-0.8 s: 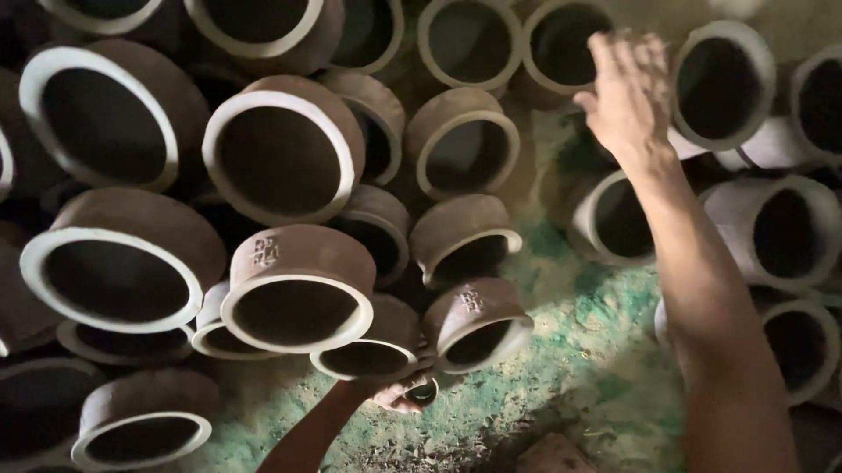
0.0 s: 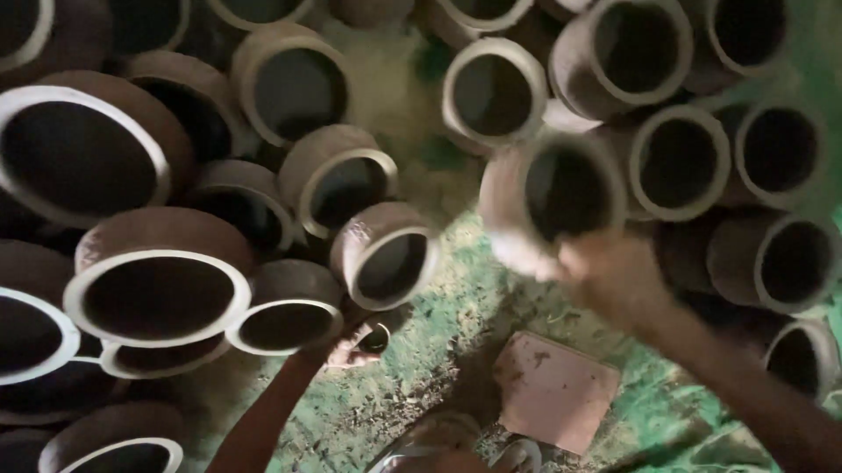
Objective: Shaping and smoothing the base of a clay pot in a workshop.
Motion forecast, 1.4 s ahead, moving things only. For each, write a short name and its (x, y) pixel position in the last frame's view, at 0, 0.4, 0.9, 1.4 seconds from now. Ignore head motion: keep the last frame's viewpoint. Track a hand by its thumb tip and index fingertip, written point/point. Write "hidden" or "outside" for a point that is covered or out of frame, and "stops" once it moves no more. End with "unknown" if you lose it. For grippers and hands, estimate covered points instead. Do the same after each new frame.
round clay pot: (558, 192) (582, 314) (574, 319) (574, 319)
left hand: (363, 331)/(373, 342) (425, 372)/(426, 327) (429, 377)/(428, 334) (426, 384)/(424, 336)
right hand: (542, 270)/(567, 264) (584, 369)/(584, 359) (498, 76)/(503, 18) (500, 70)/(498, 55)

